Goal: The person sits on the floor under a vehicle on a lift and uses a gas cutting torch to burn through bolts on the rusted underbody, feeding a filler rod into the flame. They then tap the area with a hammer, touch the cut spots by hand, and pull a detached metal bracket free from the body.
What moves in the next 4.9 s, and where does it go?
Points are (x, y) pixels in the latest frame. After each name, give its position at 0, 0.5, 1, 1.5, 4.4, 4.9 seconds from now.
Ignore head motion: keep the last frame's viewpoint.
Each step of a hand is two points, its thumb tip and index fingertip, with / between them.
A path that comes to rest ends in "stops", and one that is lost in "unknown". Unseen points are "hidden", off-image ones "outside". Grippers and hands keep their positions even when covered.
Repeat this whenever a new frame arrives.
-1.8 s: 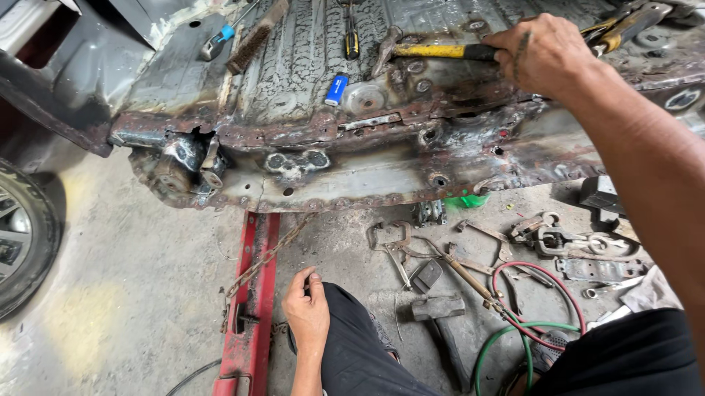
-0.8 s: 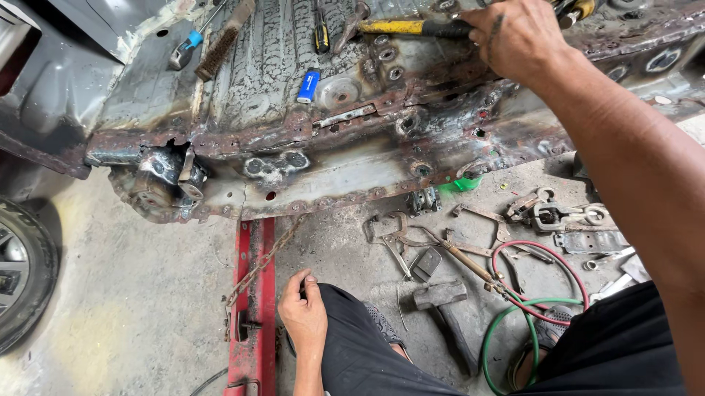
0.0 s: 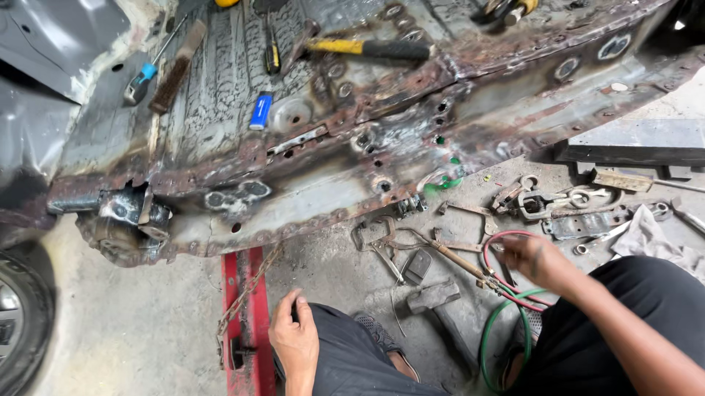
left hand: (300, 299)/(296, 291) (370, 290)/(366, 281) (399, 289)/(399, 275) (442, 275)/(441, 267) (436, 309)/(433, 302) (421, 337)/(424, 319)
right hand: (493, 257)/(482, 236) (482, 274)/(474, 257) (477, 290)/(465, 271) (500, 233)/(498, 222) (533, 253)/(530, 244) (515, 257)/(505, 232)

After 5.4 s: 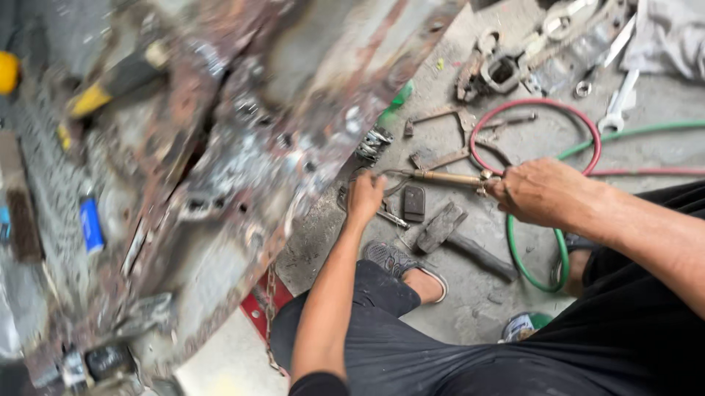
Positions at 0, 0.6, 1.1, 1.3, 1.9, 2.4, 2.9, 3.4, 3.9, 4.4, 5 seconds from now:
welded metal bracket: (372, 145) (377, 162) (381, 177) (398, 194) (435, 247) (421, 231) (399, 215) (439, 299) (458, 211) (413, 221) (417, 210)
left hand: (400, 154)/(386, 155) (353, 61)/(338, 69) (355, 172)/(364, 173) (375, 207)/(383, 204) (418, 293)/(430, 283) (410, 260)/(402, 236) (376, 242)/(375, 253) (391, 283)/(400, 267) (396, 241)/(383, 234) (379, 227)/(377, 227) (47, 84)/(30, 39)
right hand: (458, 202)/(476, 190) (483, 147)/(485, 138) (456, 196)/(445, 162) (426, 199)/(423, 158) (434, 197)/(412, 202) (421, 226)/(423, 191) (451, 215)/(415, 181) (414, 245)/(382, 237) (444, 186)/(402, 194) (430, 218)/(399, 211) (426, 174)/(402, 184)

